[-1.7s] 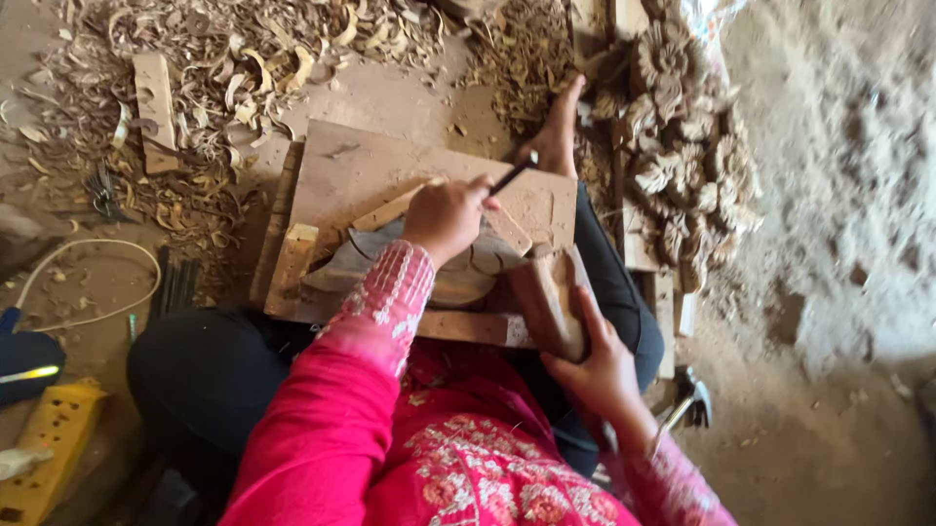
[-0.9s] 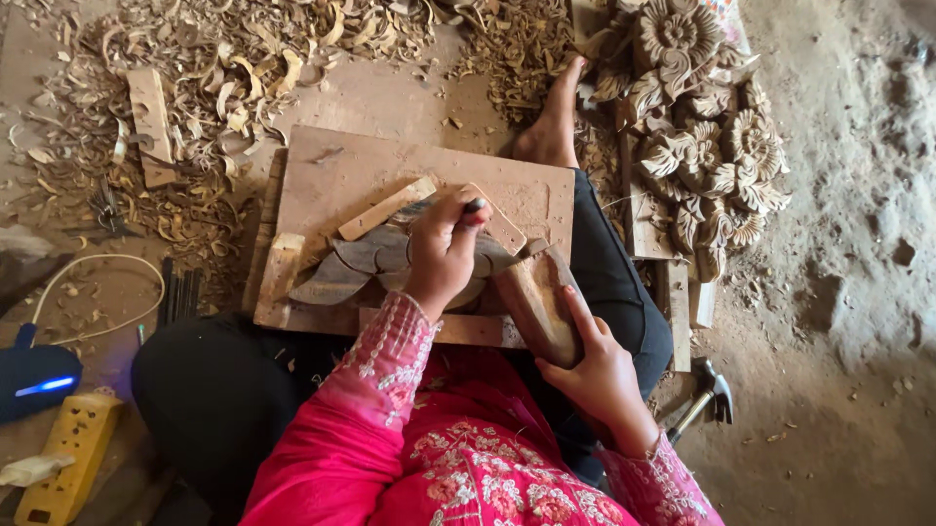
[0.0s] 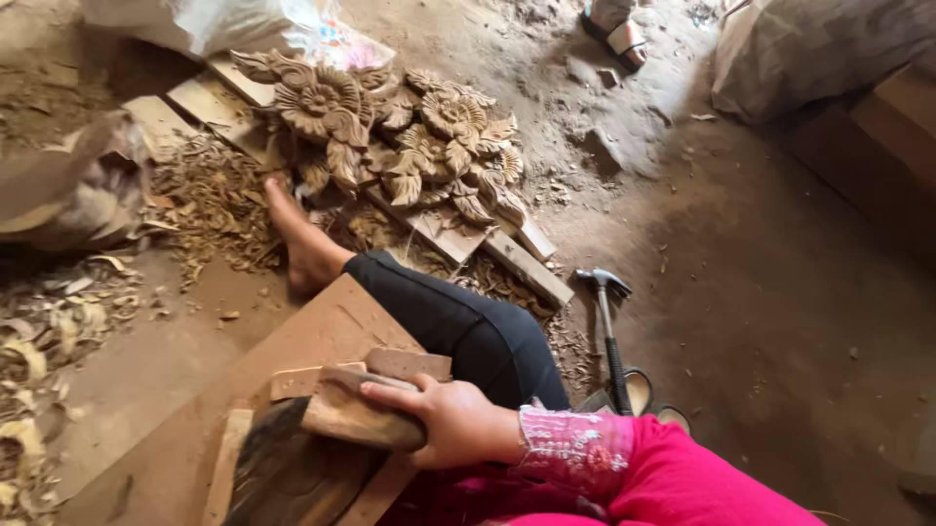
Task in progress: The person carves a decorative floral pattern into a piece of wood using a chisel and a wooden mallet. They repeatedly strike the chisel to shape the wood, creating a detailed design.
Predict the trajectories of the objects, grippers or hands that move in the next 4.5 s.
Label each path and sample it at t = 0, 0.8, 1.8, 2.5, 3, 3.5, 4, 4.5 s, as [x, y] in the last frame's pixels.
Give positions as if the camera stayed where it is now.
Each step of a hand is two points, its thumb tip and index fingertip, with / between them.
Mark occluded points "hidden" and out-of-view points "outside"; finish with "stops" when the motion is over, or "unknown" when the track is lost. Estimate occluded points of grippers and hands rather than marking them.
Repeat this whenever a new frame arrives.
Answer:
dark metal chisel: hidden [258, 407] [304, 400] [97, 470] [208, 432] [235, 438] [302, 439] outside
wooden block mallet: [366, 411] [403, 383] [314, 417] [396, 365] [399, 366] [398, 367] [421, 422] [385, 502]
left hand: [261, 396]/[262, 385] [275, 414]/[260, 412] [305, 412]/[292, 396] [76, 451]/[78, 447] [239, 414]/[225, 419] [251, 421]/[241, 426] [302, 419]/[286, 422] [100, 502]/[97, 507]
right hand: [411, 457]/[362, 385] [439, 431]/[420, 335] [371, 505]/[270, 383] [433, 413]/[404, 334] [433, 412]/[407, 331] [433, 416]/[407, 335] [417, 488]/[367, 432] outside/[392, 460]

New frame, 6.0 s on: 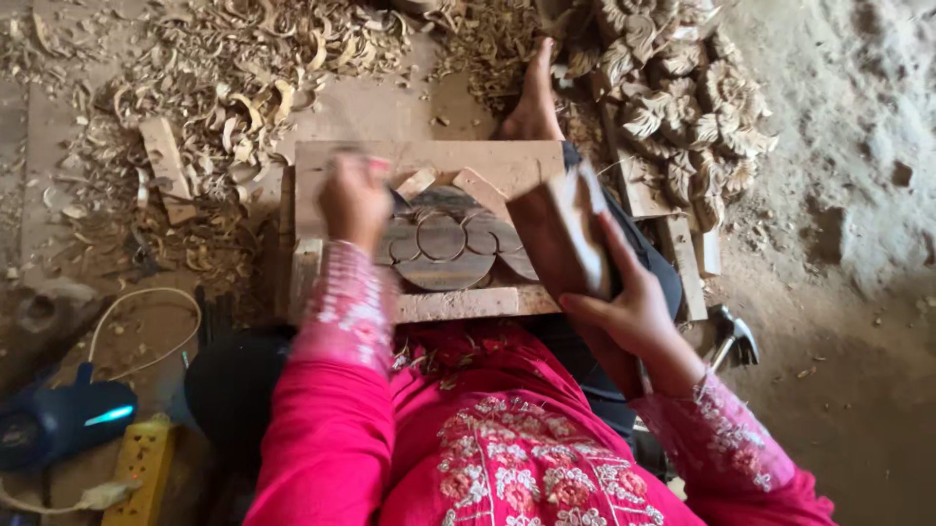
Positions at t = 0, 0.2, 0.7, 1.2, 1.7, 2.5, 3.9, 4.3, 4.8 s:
dark metal chisel: hidden [327, 169] [365, 160] [404, 154] [418, 147] [440, 137] [446, 235] [354, 108] [383, 204]
wooden block mallet: [567, 245] [569, 267] [566, 271] [549, 52] [508, 72] [580, 66] [555, 268] stops
left hand: [373, 159]/[370, 162] [343, 159]/[340, 166] [385, 161]/[376, 162] [422, 168]/[410, 165] [424, 212]/[423, 217] [443, 155]/[434, 154] [435, 221]/[437, 207] [368, 116]/[337, 99] [398, 206]/[402, 204]
right hand: [565, 302]/[605, 211] [562, 318]/[605, 238] [561, 316]/[599, 239] [498, 96]/outside [498, 137]/[539, 34] [552, 118]/[609, 23] [556, 309]/[592, 241] [556, 314]/[594, 245] [551, 312]/[593, 253]

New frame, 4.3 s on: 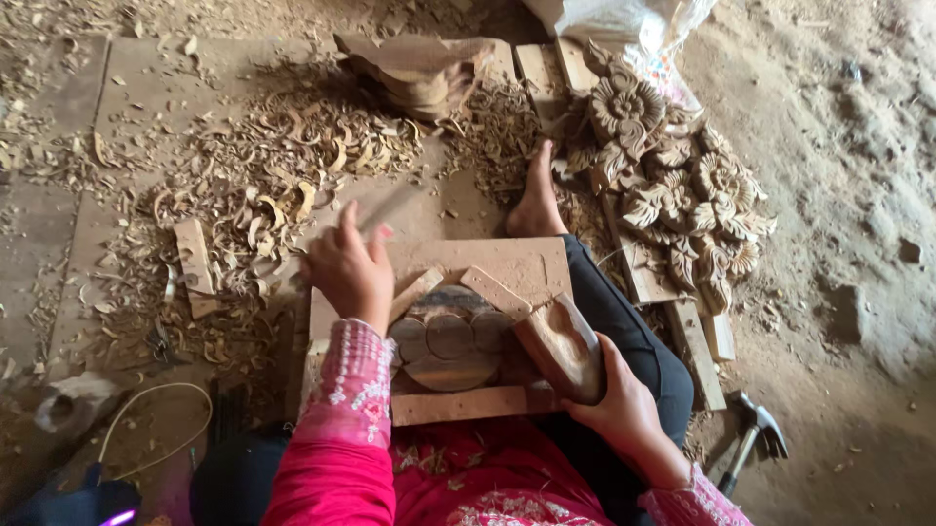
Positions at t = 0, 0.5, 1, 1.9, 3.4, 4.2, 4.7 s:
dark metal chisel: [369, 222] [394, 302] [410, 410] [403, 400] [354, 408] [355, 401] [361, 359]
wooden block mallet: [563, 349] [566, 354] [571, 349] [570, 345] [508, 354] [498, 346] [557, 324]
left hand: [380, 228]/[354, 215] [408, 304]/[412, 301] [417, 408]/[428, 407] [410, 401]/[420, 399] [353, 405]/[381, 404] [348, 388]/[379, 392] [390, 363]/[383, 354]
right hand: [567, 407]/[600, 335] [562, 405]/[601, 342] [564, 407]/[604, 344] [566, 414]/[608, 353] [524, 267]/[549, 241] [511, 391]/[518, 321] [558, 375]/[577, 302]

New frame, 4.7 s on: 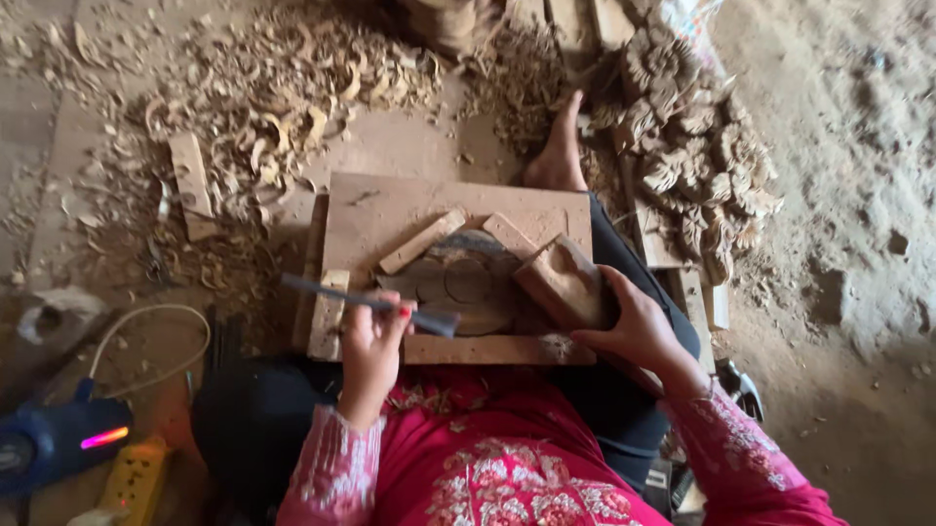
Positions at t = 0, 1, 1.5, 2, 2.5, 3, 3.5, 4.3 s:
dark metal chisel: [371, 302] [404, 201] [423, 206] [426, 205] [430, 210] [426, 248] [443, 192] [460, 203]
wooden block mallet: [567, 286] [600, 281] [496, 85] [490, 81] [484, 75] [524, 160] [588, 196] [504, 118]
left hand: [403, 309]/[395, 299] [431, 219]/[421, 215] [445, 225]/[435, 221] [446, 229]/[434, 225] [450, 236]/[438, 234] [447, 249]/[443, 250] [460, 218]/[447, 213] [467, 225]/[455, 223]
right hand: [575, 338]/[602, 266] [587, 311]/[612, 257] [484, 133]/[478, 67] unknown

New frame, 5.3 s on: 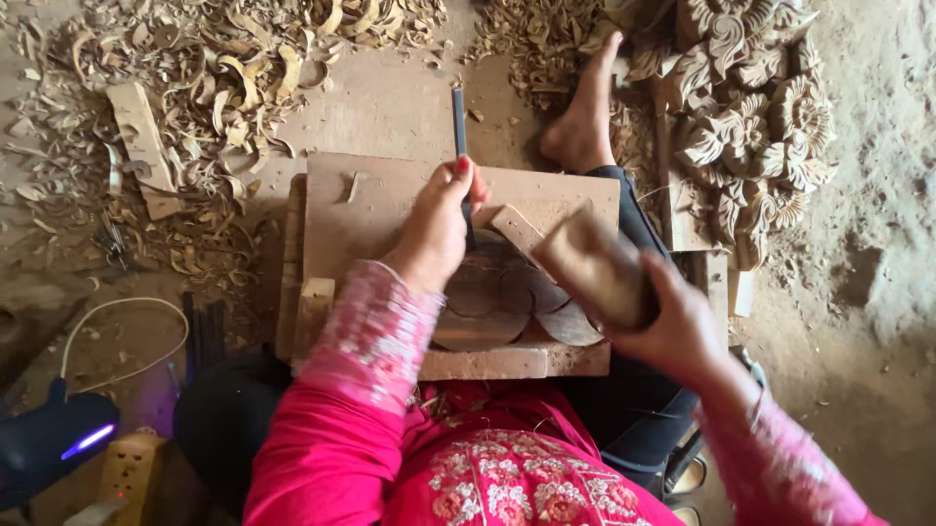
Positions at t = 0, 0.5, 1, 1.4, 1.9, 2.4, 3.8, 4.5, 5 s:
dark metal chisel: [464, 167] [413, 186] [508, 167] [512, 167] [516, 179] [519, 172] [435, 143] [542, 184] [539, 188]
wooden block mallet: [597, 272] [593, 288] [588, 288] [590, 283] [663, 70] [685, 71] [586, 283] [595, 292] [708, 107]
left hand: [468, 166]/[477, 188] [436, 200]/[430, 198] [520, 199]/[503, 188] [523, 198]/[507, 185] [521, 203]/[506, 184] [514, 206]/[503, 192] [465, 182]/[461, 178] [527, 223]/[518, 213] [520, 221]/[513, 206]
right hand: [603, 326]/[641, 242] [591, 350]/[639, 277] [583, 358]/[635, 274] [595, 340]/[642, 268] [647, 120]/[708, 36] [653, 124]/[740, 24] [591, 348]/[639, 272] [601, 350]/[651, 280] [682, 168]/[756, 104]

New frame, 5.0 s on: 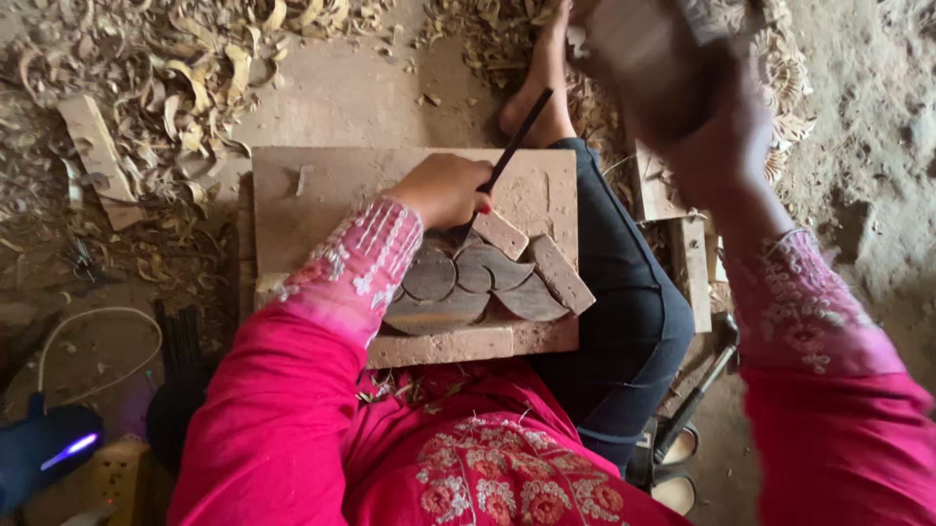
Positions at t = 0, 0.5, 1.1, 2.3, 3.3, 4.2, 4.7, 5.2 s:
dark metal chisel: [503, 165] [500, 165] [491, 169] [459, 191] [437, 222] [467, 242] [471, 234] [474, 227]
wooden block mallet: [658, 61] [672, 59] [722, 42] [558, 288] [562, 290] [565, 286] [535, 282] [594, 271]
left hand: [487, 200]/[480, 186] [481, 211]/[481, 190] [478, 210]/[478, 187] [433, 195]/[432, 202] [461, 235]/[463, 227] [466, 243]/[464, 233] [446, 235]/[450, 238] [457, 219]/[470, 218]
right hand: [641, 129]/[705, 53] [633, 119]/[700, 43] [655, 97]/[727, 49] [561, 349]/[603, 274] [558, 352]/[607, 278] [565, 350]/[618, 269] [561, 393]/[585, 257] [581, 351]/[654, 243]

